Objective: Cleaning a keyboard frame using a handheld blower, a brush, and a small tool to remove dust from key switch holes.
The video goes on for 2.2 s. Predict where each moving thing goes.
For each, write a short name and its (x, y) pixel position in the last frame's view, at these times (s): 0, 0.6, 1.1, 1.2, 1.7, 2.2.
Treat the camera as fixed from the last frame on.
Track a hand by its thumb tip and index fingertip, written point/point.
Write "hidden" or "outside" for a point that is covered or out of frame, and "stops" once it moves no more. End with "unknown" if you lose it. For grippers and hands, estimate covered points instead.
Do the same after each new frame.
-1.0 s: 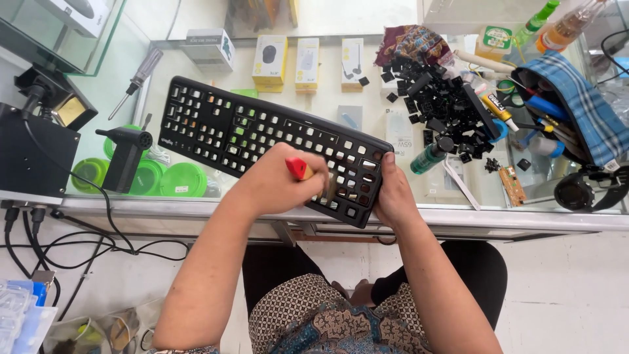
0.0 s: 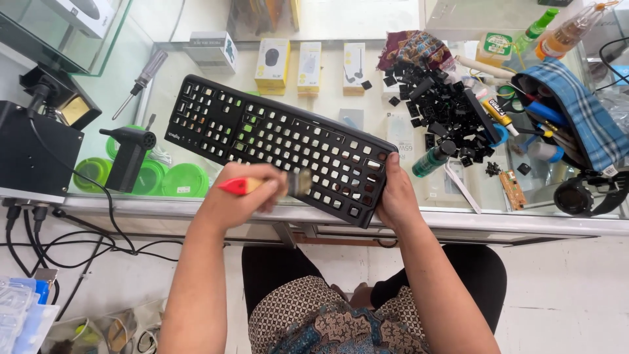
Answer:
black keyboard frame: (281, 146) (285, 150) (266, 146) (264, 142) stops
wooden paintbrush with red tip: (265, 185) (223, 225) (224, 216) (229, 208) (263, 175) (287, 160)
left hand: (273, 183)/(285, 187) (218, 227)/(229, 214) (230, 211)/(229, 206) (238, 202)/(237, 200) (284, 169)/(273, 180) (297, 161)/(280, 172)
right hand: (398, 149)/(363, 154) (363, 168)/(390, 166) (339, 193)/(362, 145) (331, 212)/(358, 145) (329, 214)/(364, 145) (331, 214)/(364, 146)

